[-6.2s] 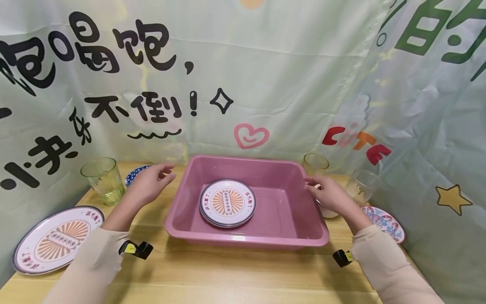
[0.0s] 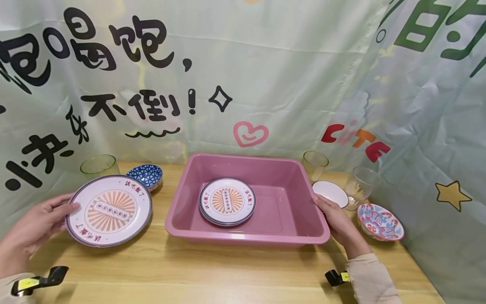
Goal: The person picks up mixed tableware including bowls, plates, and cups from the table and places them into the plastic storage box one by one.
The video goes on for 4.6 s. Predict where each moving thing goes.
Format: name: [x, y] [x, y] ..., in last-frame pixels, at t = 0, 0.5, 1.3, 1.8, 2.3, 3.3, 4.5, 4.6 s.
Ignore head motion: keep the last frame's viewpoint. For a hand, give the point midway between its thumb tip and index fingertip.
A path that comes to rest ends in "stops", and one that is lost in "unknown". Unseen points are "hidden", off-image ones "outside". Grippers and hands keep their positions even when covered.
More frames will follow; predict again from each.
white plate with orange sunburst: [109, 210] [114, 200] [126, 181] [141, 176] [157, 170] [191, 157] [226, 157] [230, 157]
left hand: [80, 202] [81, 193] [94, 172] [110, 166] [129, 156] [167, 142] [204, 144] [207, 145]
right hand: [316, 197] [316, 197] [317, 196] [320, 189] [313, 173] [279, 157] [262, 152] [262, 153]

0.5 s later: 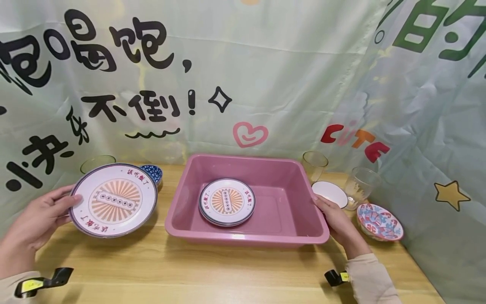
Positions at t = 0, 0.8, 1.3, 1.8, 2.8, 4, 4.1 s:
white plate with orange sunburst: [114, 200] [126, 182] [141, 176] [157, 170] [191, 158] [226, 157] [229, 157]
left hand: [81, 193] [94, 173] [110, 166] [129, 157] [167, 143] [204, 145] [207, 145]
right hand: [316, 197] [316, 197] [320, 189] [312, 173] [279, 157] [261, 153] [261, 153]

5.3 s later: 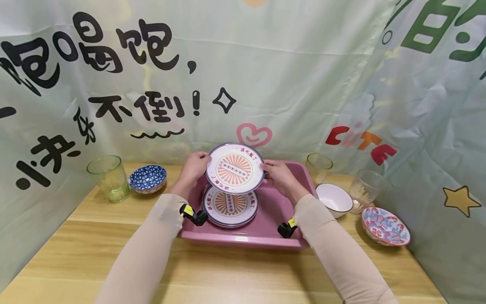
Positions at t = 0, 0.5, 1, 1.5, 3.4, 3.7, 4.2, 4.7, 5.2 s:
white plate with orange sunburst: [235, 169] [233, 175] [232, 180] [231, 185] [231, 198] stops
left hand: [215, 156] [214, 160] [212, 168] [211, 170] [215, 182] [219, 179] [216, 182] [217, 183] [220, 177]
right hand: [263, 164] [260, 172] [260, 179] [258, 186] [258, 194] [259, 195] [259, 196] [259, 194] [261, 183]

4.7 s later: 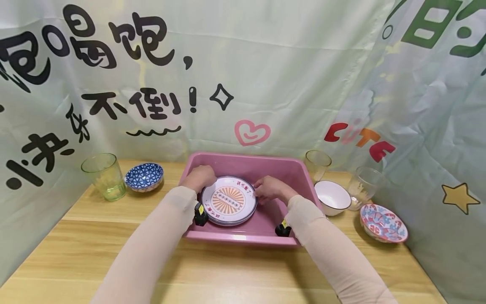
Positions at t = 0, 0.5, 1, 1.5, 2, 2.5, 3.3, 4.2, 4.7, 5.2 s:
left hand: [215, 182] [217, 175] [211, 162] [193, 159] [174, 162] [154, 167] [134, 178] [136, 184] [135, 184] [137, 181]
right hand: [257, 193] [259, 181] [268, 173] [289, 172] [307, 176] [314, 187] [316, 192] stops

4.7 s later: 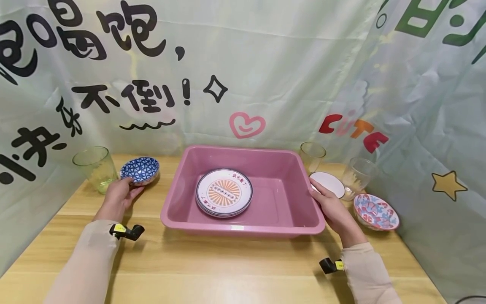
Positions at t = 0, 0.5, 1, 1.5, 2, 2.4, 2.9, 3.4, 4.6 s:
small blue patterned bowl: [141, 171] [142, 169] [147, 158] [162, 146] [184, 144] [203, 148] [224, 152] [241, 155] [263, 159]
left hand: [129, 178] [132, 175] [136, 163] [150, 151] [172, 146] [190, 147] [211, 150] [228, 151] [253, 154]
right hand: [314, 183] [314, 183] [314, 183] [314, 183] [314, 183] [314, 171] [297, 157] [278, 152] [281, 158]

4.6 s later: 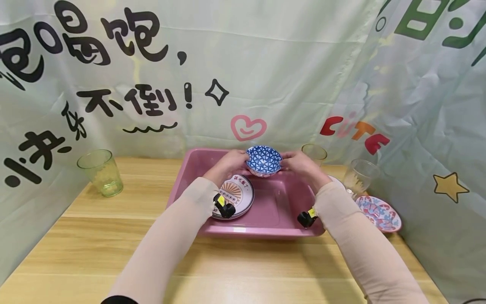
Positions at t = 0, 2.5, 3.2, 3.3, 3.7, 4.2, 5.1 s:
small blue patterned bowl: [264, 161] [268, 183] stops
left hand: [254, 156] [257, 179] unknown

